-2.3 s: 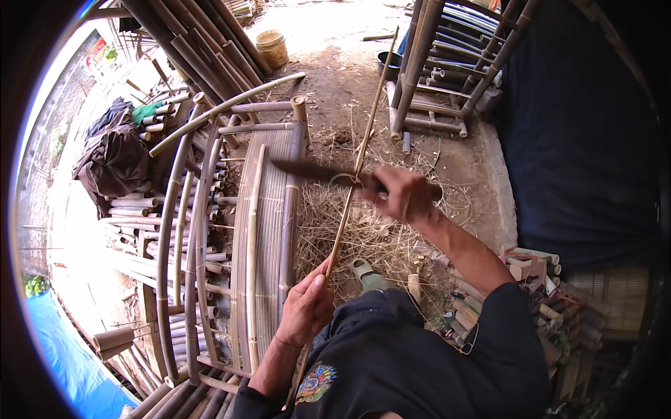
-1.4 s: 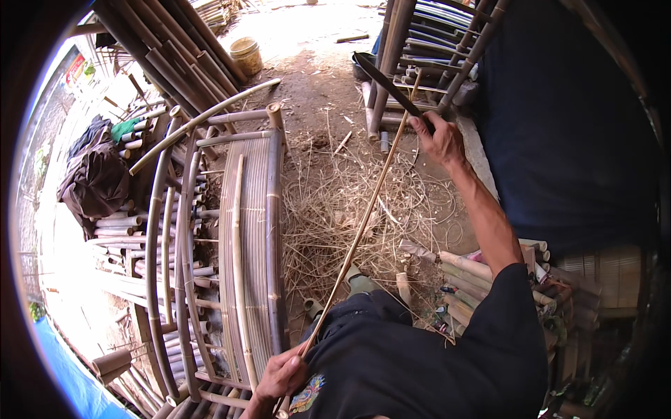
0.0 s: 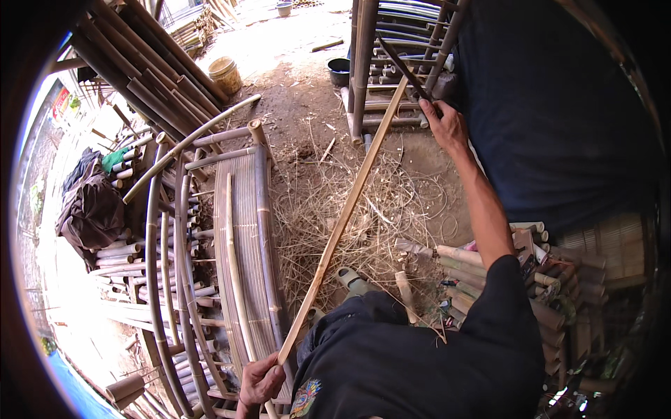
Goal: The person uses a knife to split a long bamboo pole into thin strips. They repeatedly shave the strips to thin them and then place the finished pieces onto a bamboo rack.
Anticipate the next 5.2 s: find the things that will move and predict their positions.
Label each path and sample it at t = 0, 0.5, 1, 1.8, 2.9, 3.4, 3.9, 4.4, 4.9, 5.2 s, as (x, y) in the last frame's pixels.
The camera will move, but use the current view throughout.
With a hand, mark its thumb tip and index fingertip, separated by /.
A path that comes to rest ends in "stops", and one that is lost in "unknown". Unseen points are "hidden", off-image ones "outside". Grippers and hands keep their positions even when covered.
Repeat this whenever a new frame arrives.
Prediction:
large knife with wooden handle: (412, 81) (363, 157) (306, 198) (300, 204) (305, 158) (344, 87) (274, 276) (303, 161) (332, 97) (351, 151)
long thin bamboo strip: (341, 225) (130, 192) (222, 265) (295, 227) (296, 235) (317, 239) (268, 252) (285, 248) (299, 251) (268, 264)
left hand: (279, 368)/(288, 360) (139, 205)/(116, 182) (244, 244)/(248, 238) (278, 316)/(285, 310) (293, 361)/(289, 353) (286, 390)/(286, 383) (270, 285)/(281, 282) (283, 342)/(287, 324) (285, 400)/(291, 388) (274, 388)/(278, 368)
right hand: (423, 101)/(430, 111) (355, 178)/(354, 182) (284, 190)/(283, 200) (310, 229)/(326, 219) (315, 172)/(337, 172) (352, 103)/(370, 116) (288, 286)/(308, 267) (314, 190)/(333, 192) (350, 114)/(367, 121) (337, 125)/(344, 147)

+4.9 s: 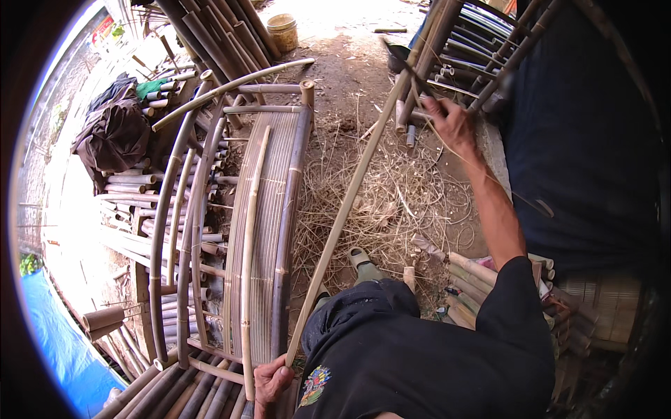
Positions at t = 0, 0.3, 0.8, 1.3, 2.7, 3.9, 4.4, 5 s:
large knife with wooden handle: (415, 80) (422, 135) (267, 259) (297, 180) (304, 214) (229, 181) (251, 174) (319, 69)
long thin bamboo strip: (341, 218) (307, 223) (267, 259) (286, 228) (304, 235) (245, 201) (258, 196) (303, 189)
left hand: (286, 369)/(293, 358) (279, 355)/(286, 334) (259, 306)/(270, 286) (286, 362)/(301, 345) (318, 296)/(332, 303) (254, 235)/(264, 224) (269, 267)/(276, 254) (287, 347)/(293, 334)
right hand: (431, 101)/(440, 113) (418, 106)/(414, 130) (279, 276)/(298, 253) (304, 185)/(323, 179) (313, 216)/(324, 210) (248, 207)/(259, 193) (268, 179)/(283, 167) (334, 87)/(346, 91)

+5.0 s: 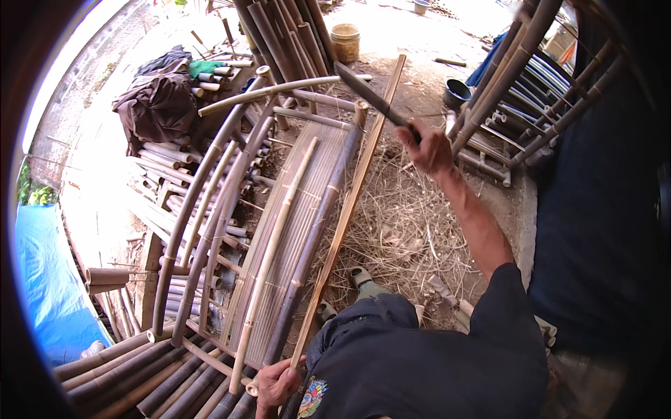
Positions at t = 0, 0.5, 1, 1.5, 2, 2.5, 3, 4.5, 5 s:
large knife with wooden handle: (385, 108) (379, 129) (344, 205) (394, 141) (414, 130) (328, 217) (355, 180) (355, 223) (395, 147)
long thin bamboo strip: (343, 225) (325, 225) (345, 224) (358, 234) (321, 234) (331, 233) (342, 233) (355, 219) (365, 221)
left hand: (293, 370)/(301, 358) (312, 320)/(313, 308) (334, 290)/(333, 277) (311, 356)/(313, 343) (312, 324)/(312, 323) (327, 270)/(341, 272) (329, 294)/(341, 298) (353, 256)/(348, 247) (337, 320)/(336, 311)
right hand: (398, 133)/(406, 136) (396, 152)/(402, 153) (363, 208)/(381, 200) (407, 164)/(422, 168) (423, 150)/(430, 162) (347, 244)/(358, 229) (366, 197)/(381, 194) (371, 224)/(384, 214) (406, 160)/(421, 164)

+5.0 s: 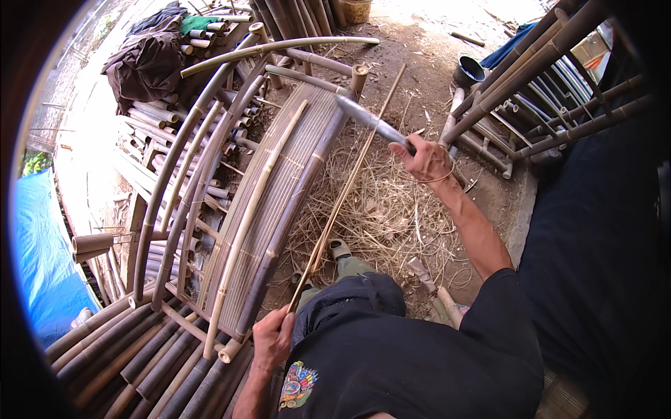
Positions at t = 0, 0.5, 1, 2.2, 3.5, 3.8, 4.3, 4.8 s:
large knife with wooden handle: (384, 129) (427, 130) (349, 139) (315, 221) (303, 246) (378, 211) (260, 209) (275, 137)
long thin bamboo strip: (335, 212) (319, 210) (320, 220) (173, 255) (96, 350) (98, 370) (186, 281) (237, 238)
left hand: (292, 317)/(292, 307) (281, 319)/(293, 330) (288, 307)/(303, 316) (168, 246)/(180, 256) unknown
right hand: (393, 146)/(412, 152) (415, 130)/(408, 131) (339, 172)/(344, 186) (311, 207)/(294, 208) (290, 223)/(295, 231) (361, 193)/(369, 201) (245, 207)/(247, 217) (257, 140)/(270, 153)

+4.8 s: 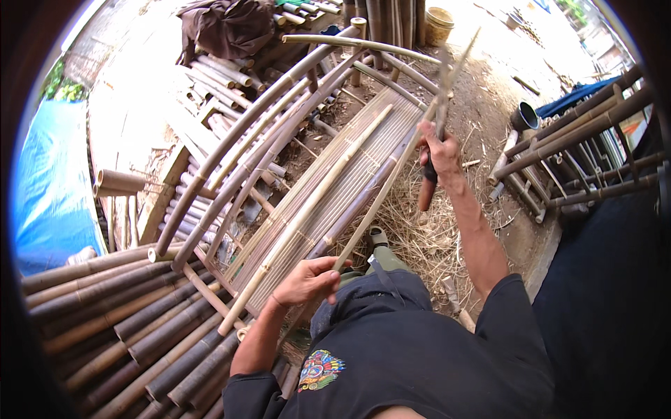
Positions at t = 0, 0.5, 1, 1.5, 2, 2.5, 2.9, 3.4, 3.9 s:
large knife with wooden handle: (437, 131) (384, 187) (438, 139) (429, 170) (485, 126) (443, 136) (417, 140) (355, 100) (366, 96)
long thin bamboo strip: (374, 209) (388, 176) (417, 175) (419, 185) (448, 183) (412, 184) (350, 194) (317, 129) (315, 121)
left hand: (337, 272)/(348, 262) (376, 216)/(376, 204) (377, 264)/(379, 247) (358, 289)/(364, 273) (363, 303)/(369, 304) (373, 234)/(385, 246) (255, 297)/(251, 305) (228, 219)/(224, 231) (239, 185)/(234, 198)
right hand: (424, 128)/(422, 143) (394, 198)/(410, 193) (443, 150)/(453, 155) (446, 166)/(456, 167) (472, 119)/(472, 128) (437, 129)/(433, 143) (410, 129)/(425, 133) (355, 108)/(359, 112) (365, 101)/(373, 103)

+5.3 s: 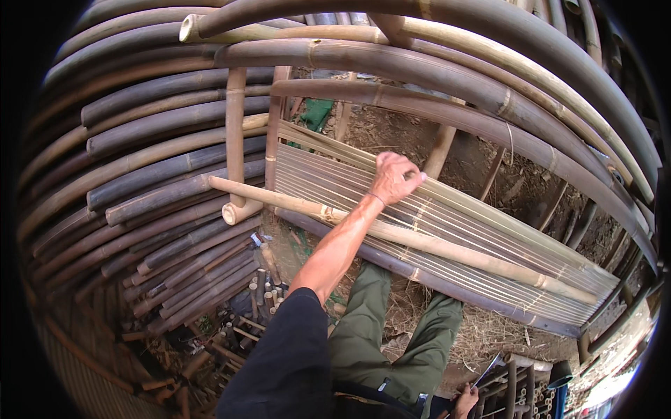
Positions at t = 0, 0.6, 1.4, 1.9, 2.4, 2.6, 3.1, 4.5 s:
large knife with wooden handle: (477, 382) (539, 358) (586, 285) (583, 284) (584, 282) (582, 284) (581, 284) (474, 402)
long thin bamboo strip: (430, 185) (502, 210) (505, 214) (505, 214) (505, 214) (505, 214) (505, 214) hidden
pale round bamboo pole: (409, 239) (409, 239) (409, 239) (409, 239) (409, 239) (409, 239) (409, 239) (502, 386)
left hand: (422, 176)/(413, 174) (442, 177)/(446, 159) (480, 170)/(478, 172) (436, 281)/(440, 257) (505, 181)/(503, 184) (499, 170)/(494, 169) (558, 201)/(557, 205) (424, 373)/(415, 357)
right hand: (468, 381)/(466, 383) (526, 366)/(528, 362) (576, 308)/(586, 289) (571, 306)/(584, 289) (570, 305)/(583, 287) (569, 306)/(582, 289) (567, 303)/(580, 288) (469, 402)/(475, 392)

